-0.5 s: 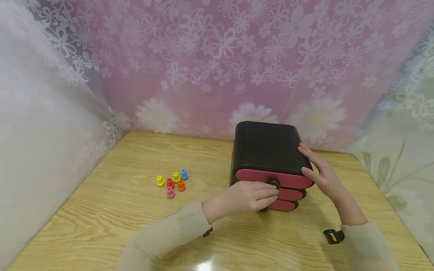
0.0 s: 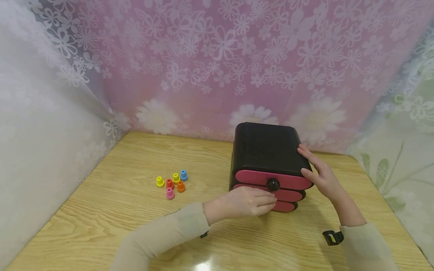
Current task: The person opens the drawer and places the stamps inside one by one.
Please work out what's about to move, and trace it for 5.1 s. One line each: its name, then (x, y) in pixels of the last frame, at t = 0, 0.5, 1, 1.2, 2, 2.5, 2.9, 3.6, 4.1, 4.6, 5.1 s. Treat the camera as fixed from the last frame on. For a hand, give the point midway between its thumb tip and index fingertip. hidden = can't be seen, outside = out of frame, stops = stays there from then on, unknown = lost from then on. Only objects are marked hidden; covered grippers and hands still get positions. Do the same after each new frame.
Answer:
pink drawer with black knob: (274, 194) (273, 194) (273, 194) (273, 194) (271, 197) (271, 204) (271, 207) stops
left hand: (274, 203) (274, 199) (274, 201) (275, 200) (276, 212) (279, 226) (280, 234) (276, 239) (276, 240) (278, 240) (265, 220)

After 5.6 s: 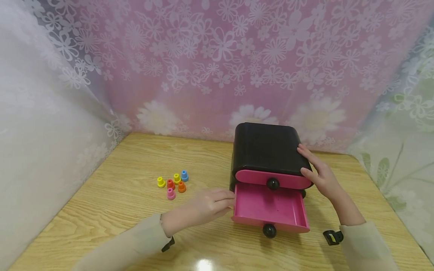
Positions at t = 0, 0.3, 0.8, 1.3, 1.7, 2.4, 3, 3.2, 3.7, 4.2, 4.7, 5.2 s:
yellow stamp: (161, 182) (161, 182) (161, 182) (161, 182) (161, 182) (161, 182) (161, 181) (161, 175) (170, 171) (191, 174) (211, 179) (227, 182)
left hand: (238, 204) (223, 198) (204, 189) (184, 178) (169, 173) (167, 179) (166, 180) (166, 175) (175, 170) (195, 174) (215, 180) (232, 181)

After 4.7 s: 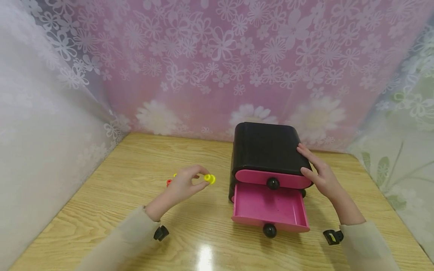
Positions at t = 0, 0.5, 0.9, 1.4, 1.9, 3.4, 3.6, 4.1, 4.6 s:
yellow stamp: (210, 179) (227, 182) (238, 188) (254, 194) (273, 201) (287, 212) stops
left hand: (214, 180) (232, 181) (244, 186) (258, 194) (277, 201) (290, 212) stops

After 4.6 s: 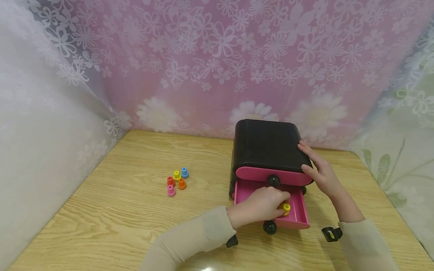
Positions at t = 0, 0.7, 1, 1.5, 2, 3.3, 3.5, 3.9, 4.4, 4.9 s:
left hand: (289, 209) (278, 206) (272, 198) (267, 193) (266, 192) (222, 184) (211, 184) (194, 180) (181, 174) (176, 175)

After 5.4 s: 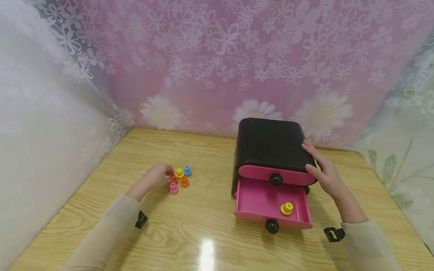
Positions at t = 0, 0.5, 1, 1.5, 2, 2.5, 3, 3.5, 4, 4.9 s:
red stamp: (174, 178) (173, 178) (176, 169) (196, 175) (218, 179) (239, 185) (258, 193) (270, 199) (270, 203) (270, 204)
left hand: (178, 178) (178, 177) (180, 169) (200, 174) (221, 178) (244, 185) (262, 194) (275, 199) (275, 203) (275, 204)

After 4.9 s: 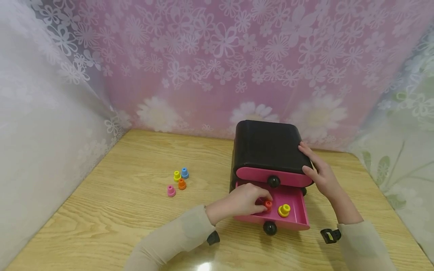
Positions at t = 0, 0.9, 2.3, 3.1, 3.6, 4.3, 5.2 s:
pink stamp: (171, 191) (171, 191) (171, 191) (171, 192) (179, 190) (219, 193) (251, 197)
left hand: (273, 206) (222, 184) (182, 187) (180, 191) (187, 189) (225, 190) (257, 195)

